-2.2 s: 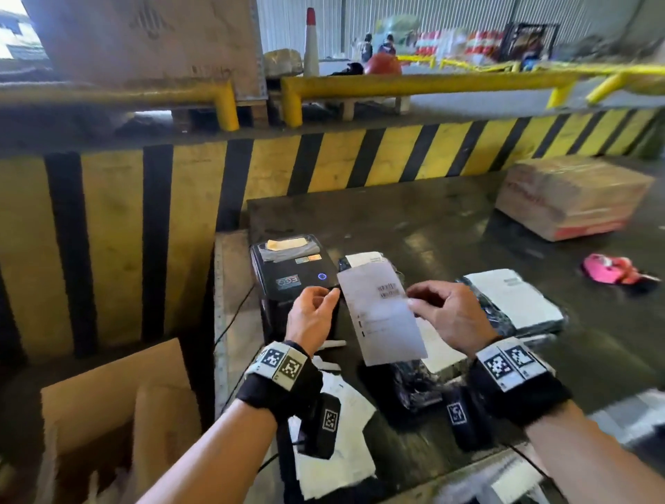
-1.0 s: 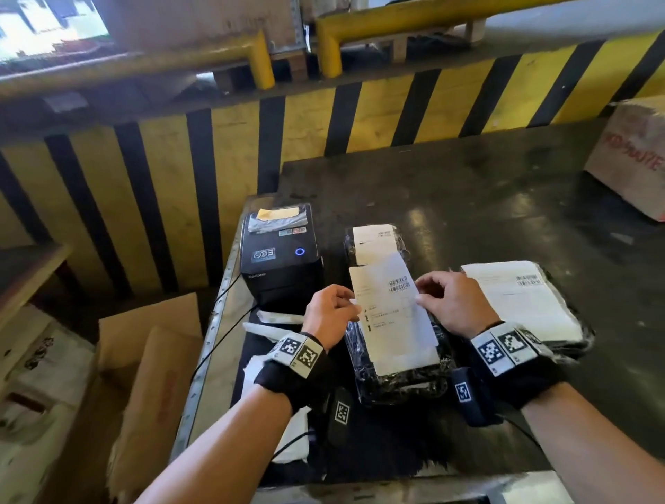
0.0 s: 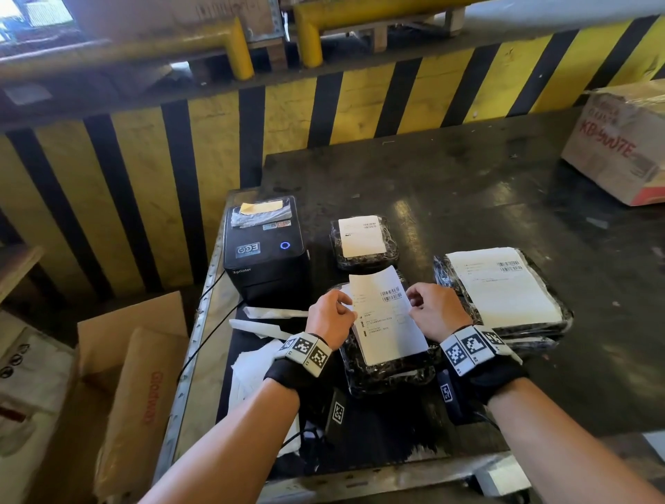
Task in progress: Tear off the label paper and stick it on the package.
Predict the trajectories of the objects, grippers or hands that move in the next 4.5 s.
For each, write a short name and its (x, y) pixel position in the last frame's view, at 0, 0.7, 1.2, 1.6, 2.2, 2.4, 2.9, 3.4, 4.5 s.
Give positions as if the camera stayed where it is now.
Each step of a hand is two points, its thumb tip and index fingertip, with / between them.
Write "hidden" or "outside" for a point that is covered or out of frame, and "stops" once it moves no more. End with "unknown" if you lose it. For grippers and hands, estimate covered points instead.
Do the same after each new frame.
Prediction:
left hand: (352, 309)/(350, 301) (350, 312)/(346, 300) (372, 339)/(373, 310) (371, 342)/(371, 310) (371, 343)/(370, 312) (368, 353)/(374, 324) (366, 359)/(371, 330) (365, 364)/(370, 332) (365, 373)/(368, 334)
right hand: (414, 306)/(405, 301) (408, 310)/(402, 295) (381, 289)/(373, 276) (387, 291)/(375, 276) (364, 288)/(363, 285) (355, 301)/(356, 289) (374, 304)/(369, 287) (373, 310)/(371, 293) (388, 309)/(387, 300)

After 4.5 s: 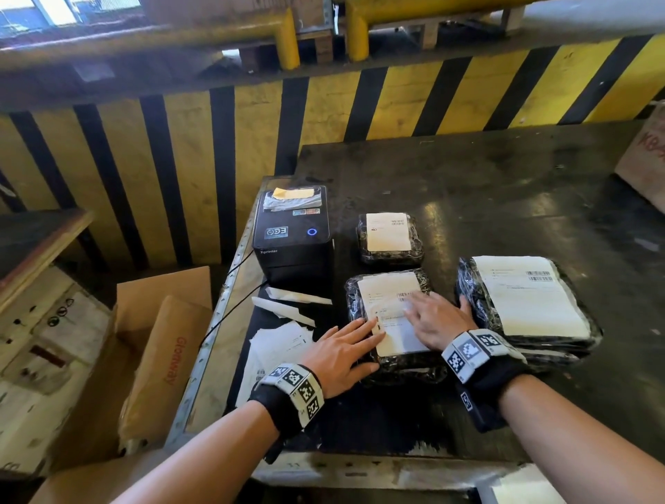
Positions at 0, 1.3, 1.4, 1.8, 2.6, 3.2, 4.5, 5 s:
left hand: (376, 363)/(383, 327) (370, 383)/(380, 330) (370, 383)/(381, 328) (369, 362)/(374, 299) (370, 361)/(374, 299) (370, 360)/(374, 300) (345, 379)/(332, 337) (344, 383)/(333, 339)
right hand: (406, 305)/(407, 296) (377, 313)/(382, 317) (379, 309)/(388, 312) (372, 327)/(382, 306) (389, 321)/(406, 303) (385, 338)/(396, 318) (399, 330)/(450, 298) (397, 345)/(445, 317)

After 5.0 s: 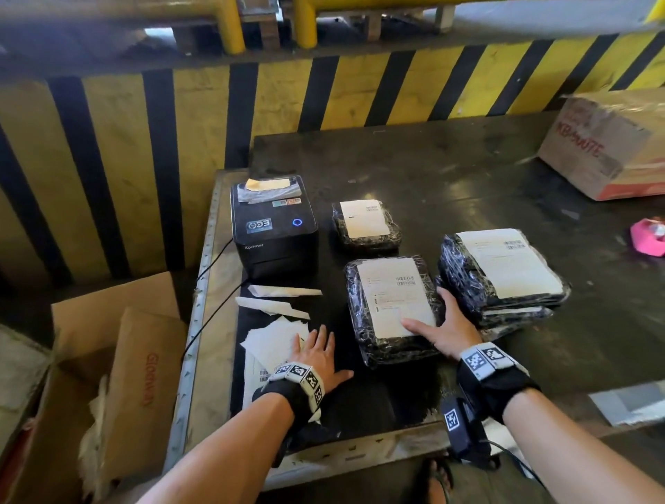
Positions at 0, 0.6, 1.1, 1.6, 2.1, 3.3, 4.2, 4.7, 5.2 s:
white shipping label: (397, 297) (389, 299) (383, 283) (378, 225) (356, 200) (351, 206) stops
black plastic-wrapped package: (394, 306) (388, 306) (384, 290) (380, 232) (363, 203) (344, 213) stops
white shipping label: hidden hidden hidden hidden hidden (289, 356) (295, 323) (287, 311) (261, 284)
left hand: (350, 369)/(330, 328) (350, 371)/(331, 329) (349, 368)/(331, 328) (338, 314)/(323, 283) (333, 313)/(316, 287) (275, 351)/(265, 320) (278, 293)/(288, 285) (284, 265)/(288, 258) (246, 237)/(250, 236)
right hand: (404, 323)/(439, 292) (391, 328)/(431, 305) (396, 290)/(428, 272) (396, 231)/(414, 212) (369, 204)/(383, 188) (300, 344)/(318, 334) (295, 297)/(294, 281) (289, 280)/(289, 270) (315, 253)/(309, 263)

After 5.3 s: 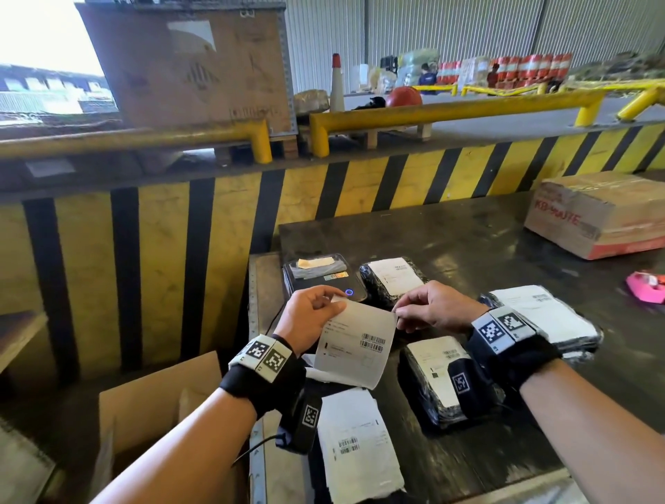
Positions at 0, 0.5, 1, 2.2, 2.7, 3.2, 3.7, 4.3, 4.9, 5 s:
white shipping label: (354, 343) (349, 345) (380, 355) (375, 348) (352, 306) (330, 306) (268, 357) (293, 383) (322, 361) (337, 368)
label backing paper: hidden hidden hidden hidden (397, 323) (405, 299) (422, 304) (347, 366) hidden hidden
left hand: (341, 301)/(346, 300) (337, 297)/(339, 295) (372, 304)/(373, 315) (353, 306)/(357, 304) (330, 306)/(335, 301) (285, 313)/(290, 310) (255, 339)/(257, 337) (264, 338)/(269, 338) (318, 308)/(320, 316) (327, 306)/(328, 314)
right hand: (396, 312)/(392, 320) (390, 314)/(386, 321) (376, 317)/(375, 321) (363, 312)/(362, 309) (394, 300)/(395, 299) (441, 290)/(443, 285) (407, 296)/(406, 290) (350, 346)/(344, 343) (337, 337)/(335, 338) (350, 329)/(348, 333)

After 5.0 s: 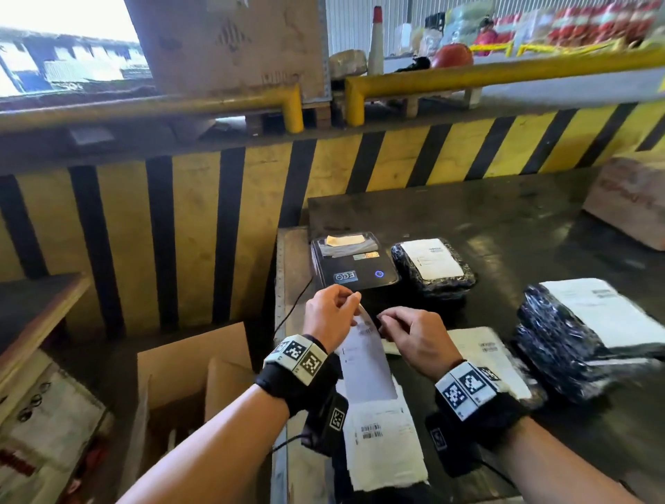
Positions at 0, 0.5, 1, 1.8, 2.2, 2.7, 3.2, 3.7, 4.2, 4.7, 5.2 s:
white shipping label: (364, 355) (422, 345) (497, 322) (490, 353) (487, 358) (488, 357) (487, 361) stops
left hand: (356, 290)/(357, 298) (406, 284)/(404, 297) (455, 307)/(451, 311) (458, 352)/(450, 339) (455, 351)/(446, 338) (455, 350)/(449, 340) (451, 348)/(445, 336) (483, 389)/(470, 356) (485, 388)/(471, 357) (484, 391)/(471, 358) (480, 406)/(472, 370)
right hand: (381, 316)/(377, 320) (422, 329)/(420, 322) (513, 304)/(512, 300) (506, 343)/(496, 332) (503, 351)/(494, 338) (501, 350)/(492, 337) (495, 349)/(492, 334) (468, 342)/(461, 327) (454, 336)/(444, 338) (479, 330)/(481, 340) (488, 348)/(488, 332)

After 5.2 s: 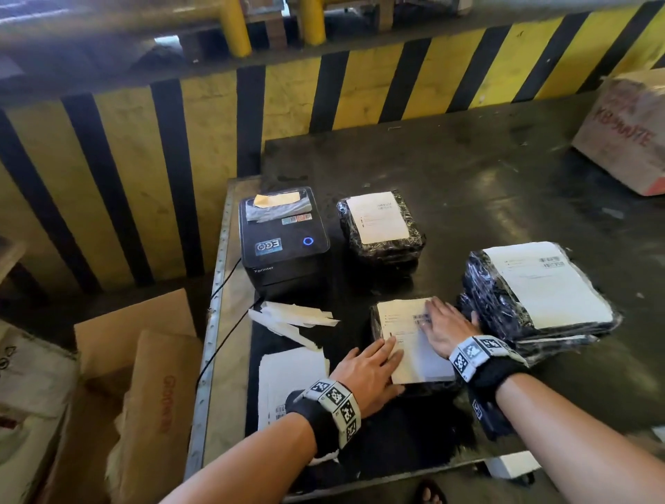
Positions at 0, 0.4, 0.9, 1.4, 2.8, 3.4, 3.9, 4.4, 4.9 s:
white shipping label: (415, 341) (415, 341) (415, 341) (415, 341) (415, 341) (415, 341) (415, 341) (398, 333) (393, 229)
black plastic-wrapped package: (416, 347) (416, 347) (416, 347) (416, 347) (416, 347) (416, 347) (416, 347) (400, 339) (396, 236)
left hand: (400, 384)/(400, 345) (399, 399)/(403, 356) (396, 406)/(401, 358) (384, 371)/(384, 329) (394, 376)/(390, 331) (388, 378)/(386, 331) (375, 378)/(355, 332) (369, 376)/(353, 327) (373, 348)/(350, 309)
right hand: (422, 320)/(427, 300) (419, 325)/(426, 308) (419, 329)/(420, 312) (421, 333)/(420, 316) (447, 382)/(439, 357) (437, 401)/(441, 371) (413, 344)/(453, 311) (409, 327)/(434, 290) (404, 223)/(427, 199)

